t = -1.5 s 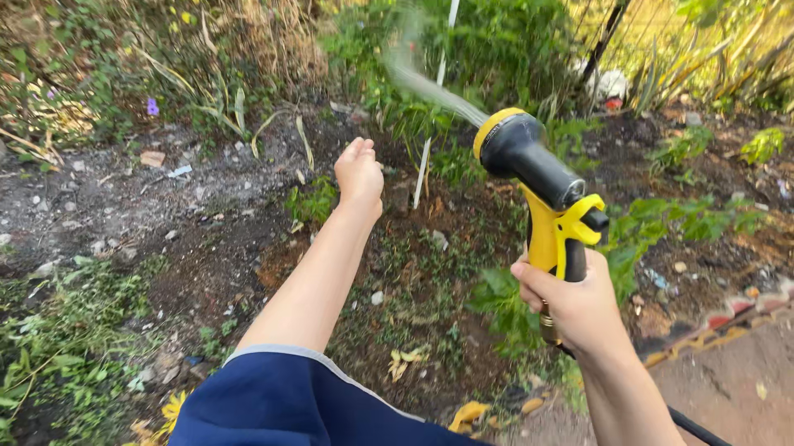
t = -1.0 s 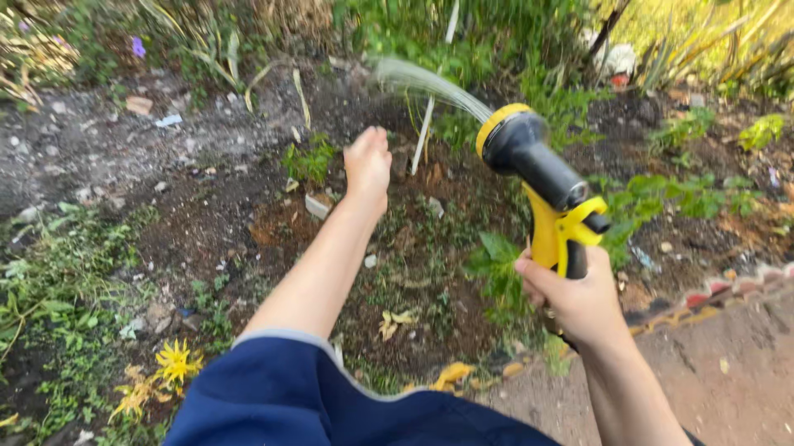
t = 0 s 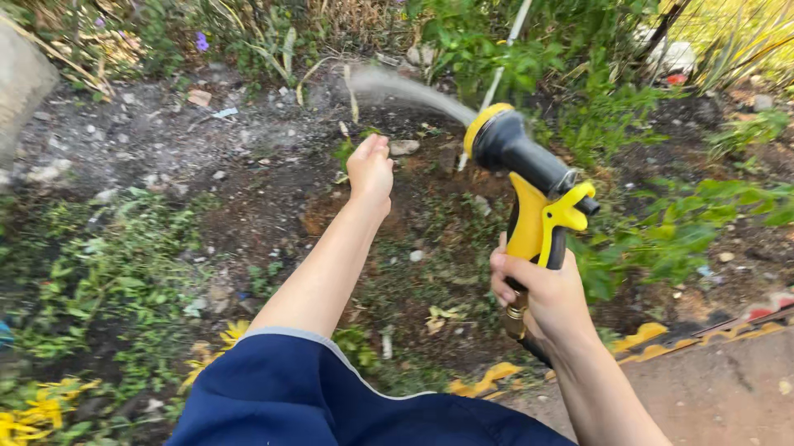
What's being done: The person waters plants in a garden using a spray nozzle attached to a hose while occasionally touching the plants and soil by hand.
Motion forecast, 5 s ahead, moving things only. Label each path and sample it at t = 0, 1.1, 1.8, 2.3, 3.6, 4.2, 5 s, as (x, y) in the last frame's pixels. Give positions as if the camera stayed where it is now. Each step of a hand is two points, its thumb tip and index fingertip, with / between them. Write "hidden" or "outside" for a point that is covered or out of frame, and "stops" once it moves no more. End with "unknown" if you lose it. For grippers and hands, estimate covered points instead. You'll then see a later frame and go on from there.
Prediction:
yellow and black hose spray nozzle: (536, 188) (321, 192) (277, 202) (243, 181) (228, 100) (211, 109) (230, 57)
left hand: (382, 143)/(377, 135) (187, 180)/(181, 172) (146, 190)/(137, 177) (112, 194)/(103, 181) (114, 187)/(117, 189) (102, 188)/(101, 182) (112, 179)/(110, 175)
right hand: (496, 261)/(502, 251) (310, 272)/(319, 257) (275, 282)/(282, 262) (238, 270)/(243, 240) (222, 190)/(231, 174) (220, 197)/(223, 176) (227, 141)/(235, 126)

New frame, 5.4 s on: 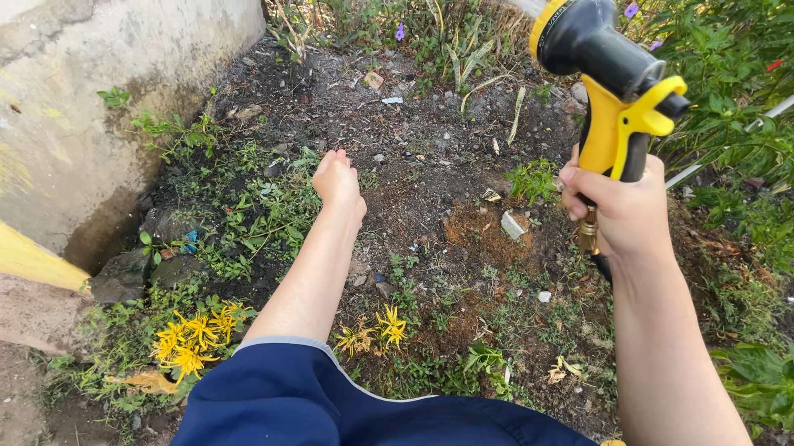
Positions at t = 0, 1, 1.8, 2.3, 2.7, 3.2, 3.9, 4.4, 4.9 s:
yellow and black hose spray nozzle: (610, 97) (611, 183) (716, 180) (705, 174) (735, 173) (765, 187) (793, 195) (771, 192) outside
left hand: (340, 154)/(336, 147) (353, 160)/(347, 148) (383, 163)/(379, 154) (395, 173)/(392, 161) (410, 146)/(409, 136) (436, 132)/(440, 125) (469, 138)/(469, 132) (456, 155)/(452, 150) (475, 167)/(471, 162)
right hand: (565, 172)/(575, 160) (587, 259)/(588, 237) (635, 255)/(649, 241) (630, 241)/(650, 234) (650, 249)/(661, 235) (676, 252)/(697, 243) (706, 259)/(726, 253) (699, 258)/(716, 258) (742, 281)/(760, 274)

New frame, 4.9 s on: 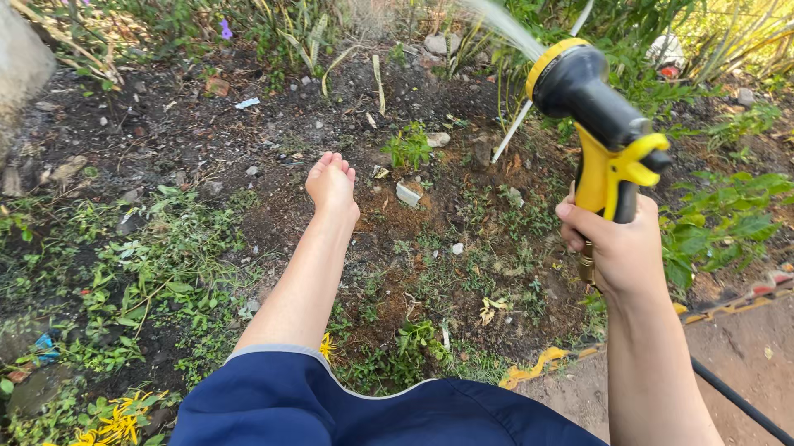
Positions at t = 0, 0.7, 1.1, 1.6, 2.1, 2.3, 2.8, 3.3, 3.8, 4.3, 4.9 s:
yellow and black hose spray nozzle: (603, 136) (549, 178) (571, 216) (590, 255) (584, 284) (630, 281) (651, 277) (735, 199) (680, 173) (661, 107) (651, 98)
left hand: (336, 156)/(332, 152) (337, 162)/(332, 157) (350, 182)/(345, 177) (368, 211)/(366, 199) (401, 223)/(398, 210) (418, 229)/(415, 217) (427, 225)/(424, 214) (427, 195)/(425, 183) (435, 143)/(432, 130) (452, 126)/(447, 116) (443, 127)/(440, 115)
right hand: (563, 209)/(574, 199) (539, 250)/(548, 232) (560, 281)/(566, 275) (578, 319)/(584, 293) (594, 348)/(599, 336) (629, 349)/(632, 339) (647, 344)/(655, 341) (682, 262)/(696, 251) (649, 240)/(659, 237) (630, 180)/(651, 185) (618, 167)/(635, 171)

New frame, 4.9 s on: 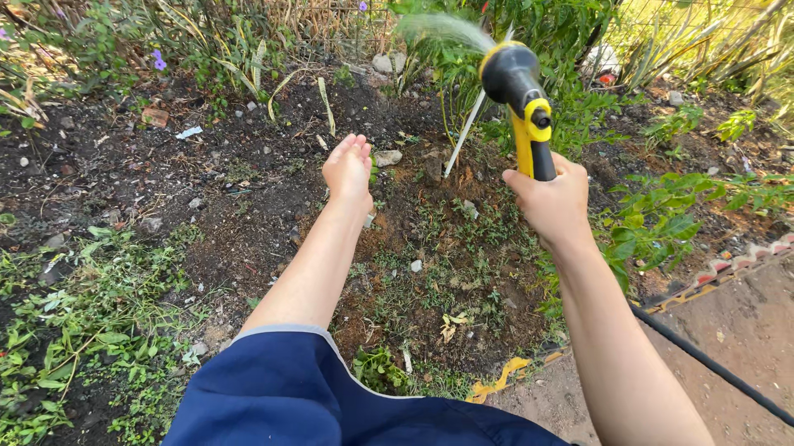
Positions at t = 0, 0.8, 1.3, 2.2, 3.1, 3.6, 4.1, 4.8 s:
yellow and black hose spray nozzle: (524, 109) (498, 243) (496, 360) (567, 397) outside (605, 425) (589, 402) (580, 427)
left hand: (356, 146)/(354, 134) (351, 193)/(351, 181) (379, 314)/(376, 307) (345, 385)/(341, 376) (427, 382)/(426, 370) (418, 388)/(426, 391) (378, 382)/(381, 382) (346, 396)/(347, 389)
right hand: (506, 175)/(521, 178) (520, 311)/(528, 305) (538, 420)/(548, 415) outside outside outside outside outside

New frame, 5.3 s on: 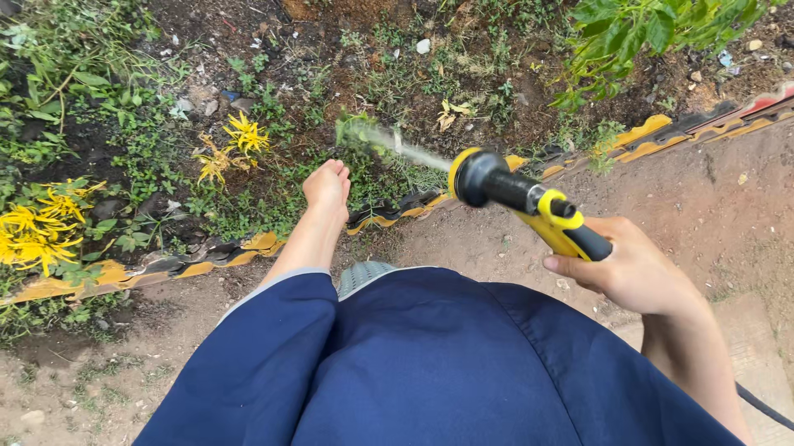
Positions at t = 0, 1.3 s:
yellow and black hose spray nozzle: (522, 202) (496, 189)
right hand: (546, 265)/(568, 264) (517, 252)/(542, 252)

